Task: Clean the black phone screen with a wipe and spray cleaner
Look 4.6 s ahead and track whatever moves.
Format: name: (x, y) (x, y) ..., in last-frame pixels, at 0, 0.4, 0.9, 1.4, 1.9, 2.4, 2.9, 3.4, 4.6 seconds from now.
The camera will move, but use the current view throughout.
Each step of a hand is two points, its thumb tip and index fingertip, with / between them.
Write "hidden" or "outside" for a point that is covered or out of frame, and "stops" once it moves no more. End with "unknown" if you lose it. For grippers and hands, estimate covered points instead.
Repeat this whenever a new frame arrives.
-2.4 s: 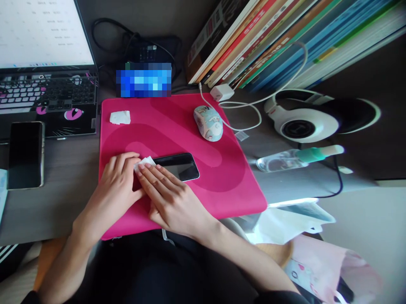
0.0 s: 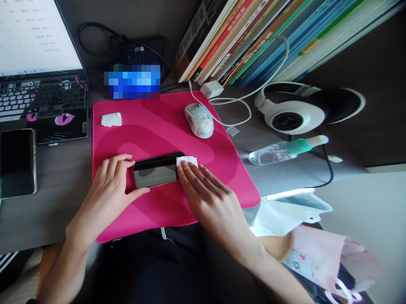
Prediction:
white folded wipe: (187, 163) (186, 169) (161, 172) (144, 175) (141, 166) (173, 152) (188, 158) (192, 169) (140, 168)
left hand: (146, 188)/(135, 162) (147, 188)/(136, 162) (145, 191)/(137, 164) (136, 190)/(138, 165) (134, 189)/(134, 162) (148, 188)/(136, 161) (148, 188)/(136, 162) (147, 187)/(135, 162) (133, 185)/(136, 165)
right hand: (194, 188)/(178, 168) (193, 195)/(178, 175) (169, 199)/(153, 180) (159, 204)/(137, 188) (146, 194)/(134, 175) (180, 177)/(165, 155) (185, 180)/(179, 162) (189, 189)/(183, 171) (143, 194)/(132, 178)

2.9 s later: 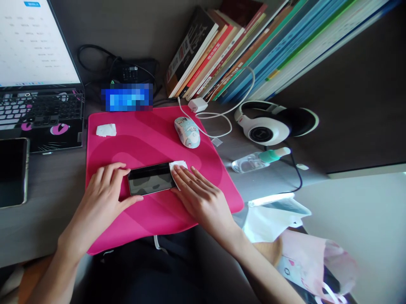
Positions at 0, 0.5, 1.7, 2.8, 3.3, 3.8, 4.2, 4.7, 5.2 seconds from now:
white folded wipe: (178, 167) (182, 178) (133, 176) (174, 163) (190, 163) (207, 163) stops
left hand: (141, 197)/(130, 171) (141, 195)/(129, 171) (127, 193)/(130, 174) (140, 197)/(130, 171) (140, 198)/(132, 167) (137, 192)/(144, 174) (135, 194)/(142, 175) (134, 195)/(145, 175) (134, 194)/(145, 175)
right hand: (176, 188)/(170, 171) (180, 197)/(173, 180) (136, 202)/(126, 187) (173, 183)/(168, 167) (206, 170)/(190, 150) (169, 180)/(164, 163) stops

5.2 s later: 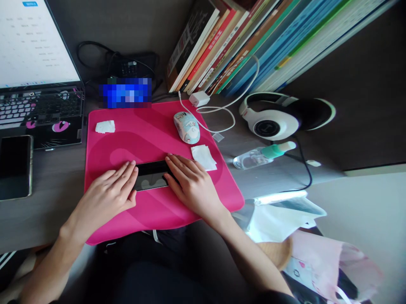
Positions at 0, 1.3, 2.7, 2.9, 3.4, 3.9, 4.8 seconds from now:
white folded wipe: (204, 157) (204, 157) (204, 157) (200, 155) (176, 168) hidden hidden
clear screen protector: (152, 175) (152, 175) (126, 151) (120, 156) stops
left hand: (130, 189)/(141, 170) (129, 188)/(138, 169) (108, 169)/(115, 159) (102, 164)/(102, 148) (138, 195)/(135, 163) (138, 194)/(136, 166) (139, 199)/(135, 169)
right hand: (167, 174)/(163, 159) (167, 175)/(162, 160) (192, 169)/(188, 151) (199, 177)/(193, 158) (194, 188)/(173, 178) (159, 195)/(159, 165) (160, 202)/(161, 171)

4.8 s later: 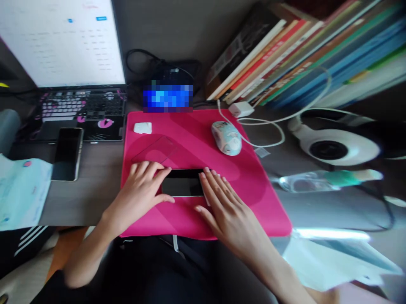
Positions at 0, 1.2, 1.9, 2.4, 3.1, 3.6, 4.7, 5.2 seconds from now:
black smartphone: (183, 182) (192, 188) (190, 181) (189, 179) (184, 179) (186, 180) (184, 177) (182, 179)
left hand: (171, 199)/(170, 169) (168, 203)/(162, 169) (157, 190)/(161, 160) (161, 190)/(166, 163) (169, 194)/(170, 170) (168, 192)/(167, 169) (169, 191)/(171, 170) (170, 192)/(172, 169)
right hand: (195, 206)/(203, 175) (162, 220)/(168, 189) (151, 214)/(154, 180) (170, 215)/(163, 189) (203, 190)/(202, 167) (206, 209)/(208, 182) (191, 200)/(195, 172) (183, 197)/(191, 169)

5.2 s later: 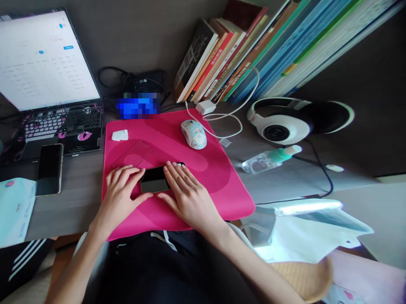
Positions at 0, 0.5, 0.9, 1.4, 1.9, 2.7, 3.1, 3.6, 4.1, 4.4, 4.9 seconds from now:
white folded wipe: (180, 165) (169, 160) (169, 172) (164, 176) (149, 165) (167, 176) hidden hidden hidden hidden hidden
black smartphone: (159, 179) (157, 178) (165, 178) (165, 180) (168, 178) (160, 179) (168, 179) (166, 181) stops
left hand: (149, 191)/(147, 171) (149, 192)/(148, 171) (151, 192)/(148, 171) (150, 193)/(146, 165) (144, 189)/(142, 162) (150, 193)/(148, 168) (150, 192)/(151, 171) (128, 179)/(121, 154) (126, 176)/(123, 156) (123, 179)/(128, 160) (113, 172)/(121, 158)
right hand: (159, 194)/(164, 169) (152, 188)/(156, 164) (154, 203)/(156, 175) (148, 204)/(151, 178) (134, 202)/(139, 171) (181, 193)/(159, 187) (196, 171)/(178, 158) (186, 170)/(178, 160) stops

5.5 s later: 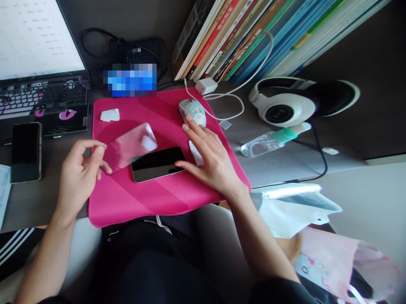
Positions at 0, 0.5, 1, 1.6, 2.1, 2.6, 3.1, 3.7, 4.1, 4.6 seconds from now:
clear screen protector: (128, 147) (157, 172) (159, 172) (165, 165) (162, 164) stops
left hand: (106, 150)/(105, 148) (133, 164)/(133, 165) (133, 164)/(133, 165) (135, 179)/(130, 150) (143, 183)/(136, 157) stops
right hand: (177, 163)/(181, 126) (173, 186)/(168, 148) (176, 194)/(168, 151) (179, 178)/(173, 148) (179, 175)/(173, 144) stops

